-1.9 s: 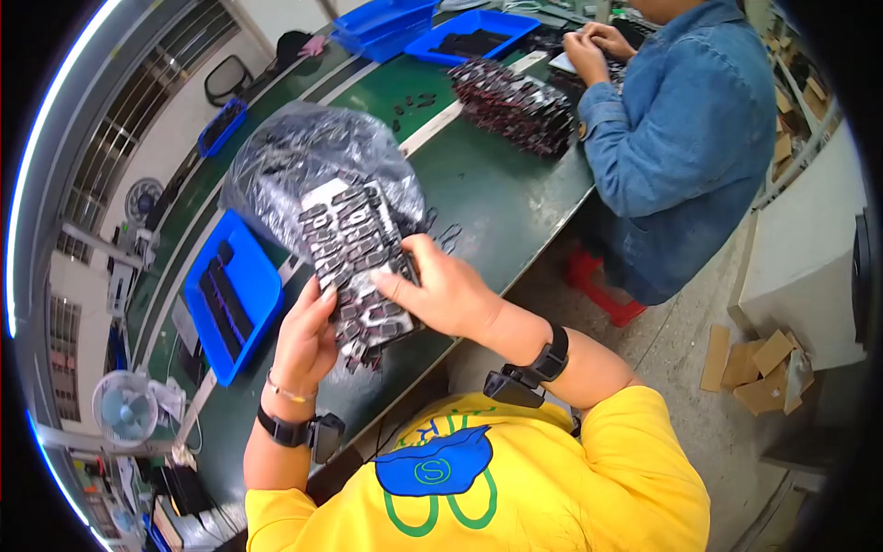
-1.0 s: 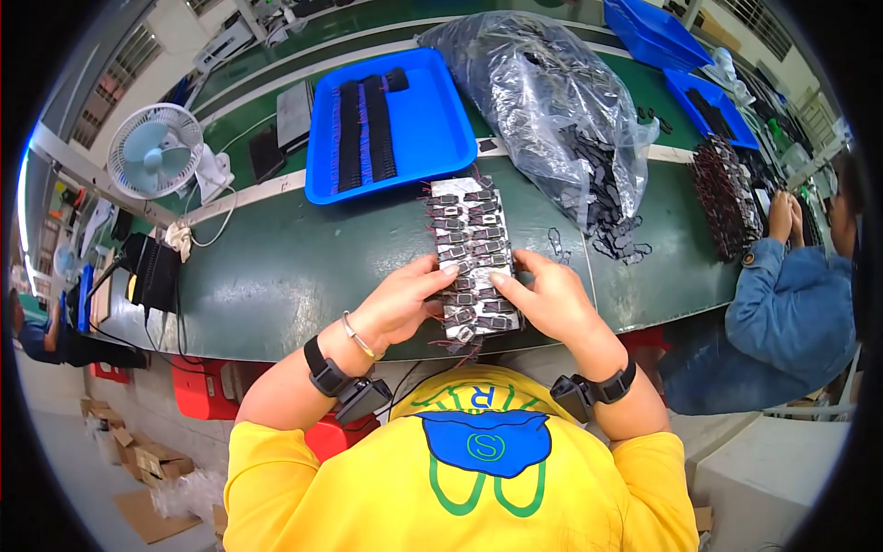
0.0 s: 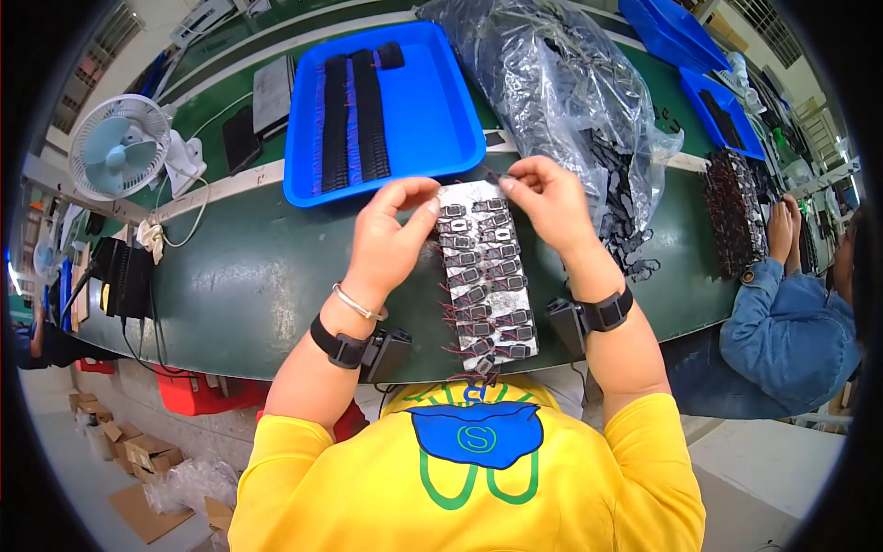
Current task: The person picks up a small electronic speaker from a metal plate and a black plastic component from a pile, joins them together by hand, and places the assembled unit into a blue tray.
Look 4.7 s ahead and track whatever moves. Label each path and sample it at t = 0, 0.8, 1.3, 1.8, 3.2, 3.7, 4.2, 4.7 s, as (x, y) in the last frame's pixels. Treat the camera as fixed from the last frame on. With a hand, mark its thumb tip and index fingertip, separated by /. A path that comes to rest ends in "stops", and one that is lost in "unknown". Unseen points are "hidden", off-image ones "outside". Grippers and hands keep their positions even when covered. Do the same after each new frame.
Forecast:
small black wired speaker: (494, 179) (491, 261) (491, 266) (484, 261) (489, 274) (507, 290) (496, 282) (495, 287)
flat black plastic cover: hidden hidden hidden hidden hidden hidden (569, 285) (593, 279)
left hand: (438, 209)/(433, 189) (473, 270)/(477, 253) (474, 266)/(480, 253) (468, 266)/(471, 253) (470, 258)/(478, 269) (477, 270)/(483, 276) (464, 259)/(471, 265) (463, 264)/(471, 269)
right hand: (504, 185)/(510, 174) (488, 280)/(489, 245) (489, 279)/(492, 247) (491, 276)/(495, 254) (506, 289)/(505, 274) (540, 299)/(561, 264) (565, 299)/(580, 274) (602, 289)/(602, 275)

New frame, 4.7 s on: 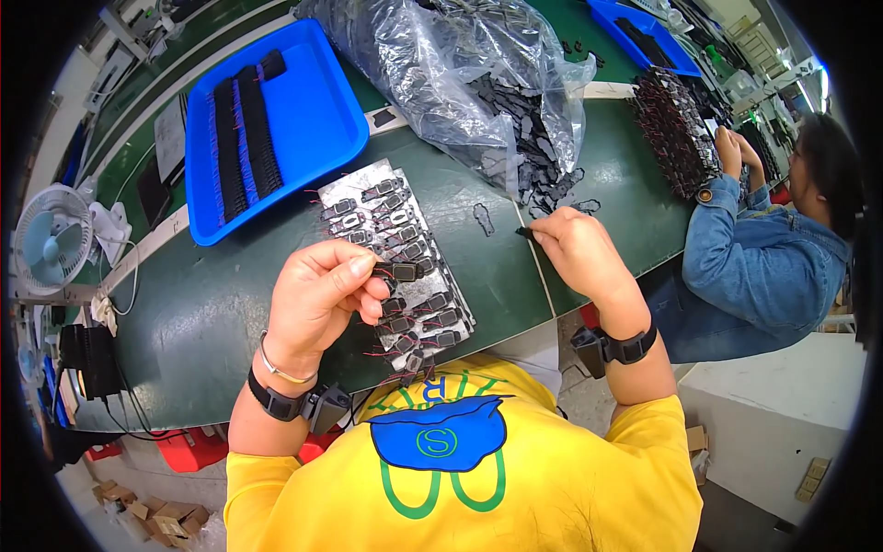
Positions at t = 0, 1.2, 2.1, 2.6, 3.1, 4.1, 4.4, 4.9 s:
small black wired speaker: (399, 272) (415, 265) (412, 271) (409, 274) (413, 275) (419, 285) stops
flat black plastic cover: (526, 232) (496, 234) (412, 269) (410, 272) (414, 273) (421, 283) (414, 288) (414, 286)
left hand: (358, 256)/(370, 259) (382, 254)/(393, 262) (388, 259)/(403, 267) (384, 262)/(402, 271) (388, 270)/(407, 271) (395, 291)/(412, 280) (408, 307)/(409, 288) (404, 303)/(397, 286)
right hand: (538, 241)/(535, 226) (503, 249)/(498, 216) (427, 281)/(422, 261) stops

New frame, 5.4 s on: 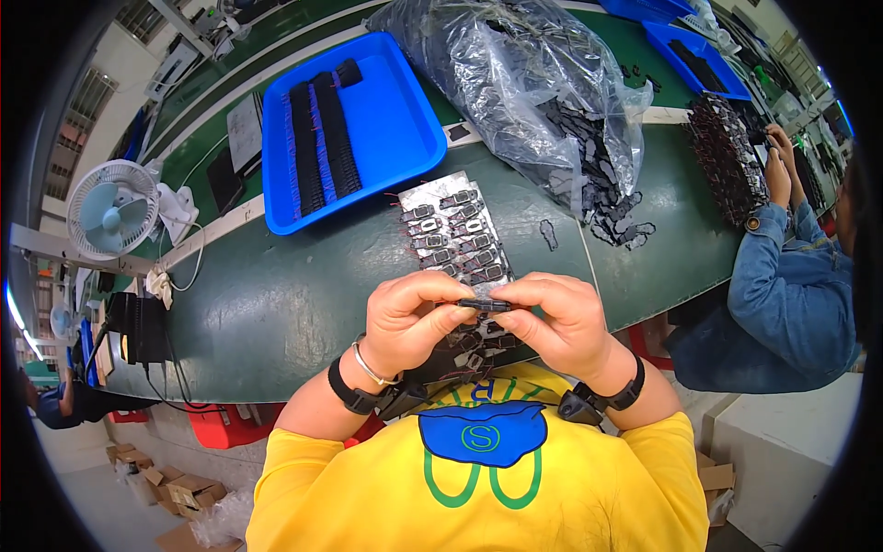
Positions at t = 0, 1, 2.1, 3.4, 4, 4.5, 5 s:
small black wired speaker: (483, 304) (475, 311) (430, 346) (385, 138) (379, 143) stops
flat black plastic cover: (483, 302) (475, 310) (430, 345) (385, 138) (379, 143) stops
small black wired speaker: (459, 199) (459, 199) (459, 199) (459, 199) (452, 260) (463, 300) (461, 308)
left hand: (466, 311)/(465, 293) (454, 318)/(454, 300) (416, 357)/(413, 343) (375, 148)/(374, 133) (431, 264)/(436, 246) (455, 296)/(459, 282) (444, 301)/(446, 289)
right hand: (497, 321)/(494, 294) (492, 318)/(501, 302) (437, 354)/(446, 339) (467, 197)/(466, 181) (469, 262)/(466, 243) (478, 312)/(473, 286) (485, 314)/(476, 290)

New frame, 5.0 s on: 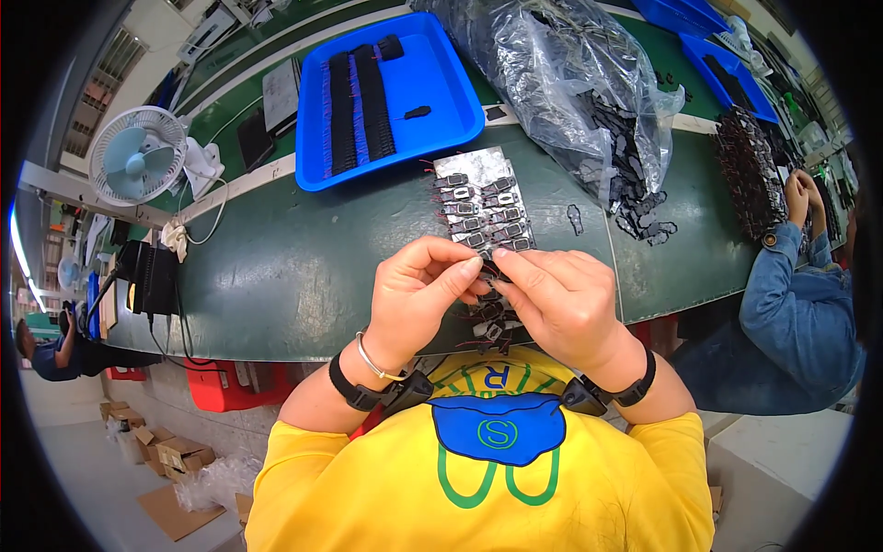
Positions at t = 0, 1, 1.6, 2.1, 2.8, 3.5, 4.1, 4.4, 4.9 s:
small black wired speaker: (490, 270) (494, 272) (494, 282) (507, 304) (486, 286) (513, 316) (520, 297) (526, 294) (517, 295)
flat black plastic cover: hidden hidden hidden hidden (579, 210) (518, 289) (525, 292) (557, 301) (518, 292)
left hand: (471, 266)/(473, 255) (469, 263)/(485, 258) (468, 265)/(479, 271) (471, 283)/(475, 289) (451, 269)/(458, 275) (492, 301)/(500, 305) (504, 302)/(508, 304) (494, 279)/(500, 282) (494, 279)/(503, 282)
right hand: (510, 283)/(505, 256) (512, 289)/(509, 273) (504, 293)/(508, 270) (538, 293)/(544, 262) (579, 219)/(580, 196) (535, 302)/(539, 286) (532, 305)/(531, 284) (554, 304)/(563, 281) (533, 308)/(537, 290)

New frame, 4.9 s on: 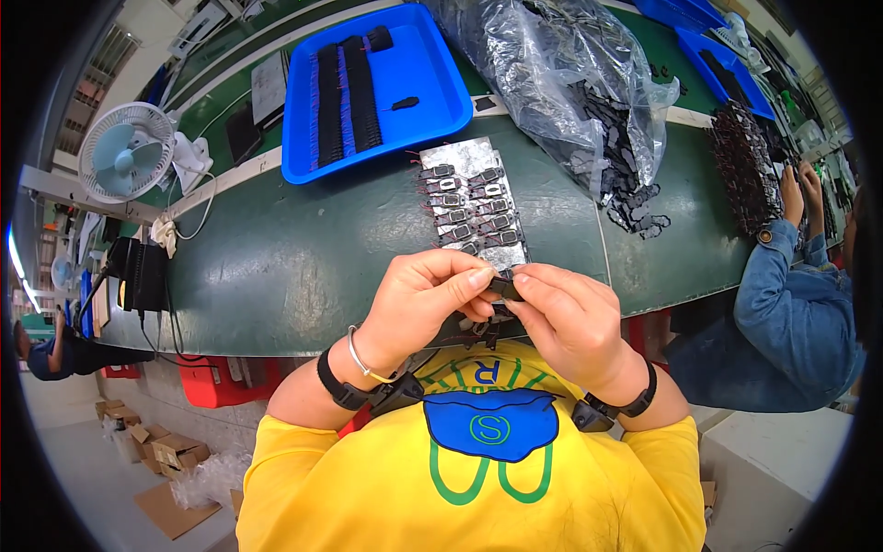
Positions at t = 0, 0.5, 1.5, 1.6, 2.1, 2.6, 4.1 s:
blue tray with rows of black units: (374, 92) (374, 92) (374, 92) (374, 92) (374, 92) (374, 92) (342, 97)
small black wired speaker: (502, 288) (504, 290) (496, 311) (496, 312) (491, 310) (494, 301) (532, 284)
flat black plastic cover: (505, 286) (505, 288) (496, 310) (496, 310) (491, 309) (494, 300) (532, 282)
left hand: (481, 273)/(490, 275) (484, 287)/(492, 281) (484, 318)/(481, 304) (484, 318)/(482, 304) (478, 320)/(474, 305) (471, 312)/(483, 291) (312, 187)/(314, 171)
right hand: (521, 302)/(525, 283) (522, 297)/(523, 280) (502, 322)/(509, 302) (500, 322)/(508, 303) (498, 322)/(507, 297) (501, 315)/(506, 300) (539, 293)/(542, 285)

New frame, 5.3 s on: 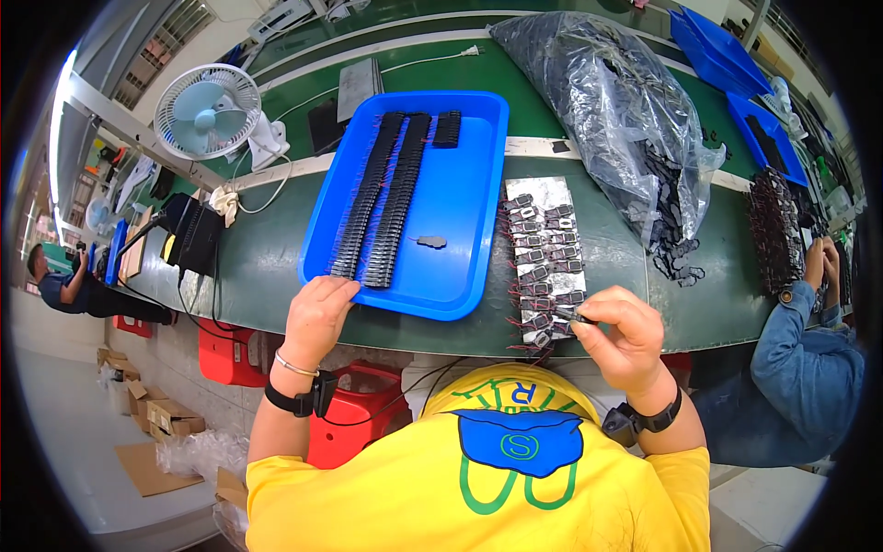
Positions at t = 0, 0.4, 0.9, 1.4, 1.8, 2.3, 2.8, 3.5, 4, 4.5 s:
small black wired speaker: (433, 241) (433, 241) (433, 241) (433, 241) (433, 241) (442, 248) (440, 255) (447, 156) stops
flat black plastic cover: (433, 241) (433, 241) (433, 241) (433, 241) (433, 241) (442, 248) (440, 255) (447, 156) stops
small black wired speaker: (574, 316) (531, 302) (515, 321) (442, 243) (440, 243) (443, 245) (442, 250) (449, 152) stops
flat black plastic cover: (574, 315) (531, 301) (515, 320) (442, 242) (440, 242) (443, 245) (442, 250) (449, 152) stops
left hand: (350, 302)/(356, 285) (393, 335)/(392, 296) (497, 333)/(506, 319) (427, 251)/(429, 239) (423, 249)/(429, 238) (426, 251)/(434, 236) (425, 266)/(433, 245) (430, 166)/(432, 156) (428, 161)/(429, 146) (413, 176)/(416, 151)
right hand: (578, 325)/(582, 314) (544, 317)/(547, 305) (523, 338)/(528, 327) (570, 320)/(570, 294) (615, 325)/(617, 313) (622, 327)/(624, 320) (627, 326)/(628, 321) (637, 328)/(640, 321) (638, 327)/(643, 321) (679, 284)/(683, 276)

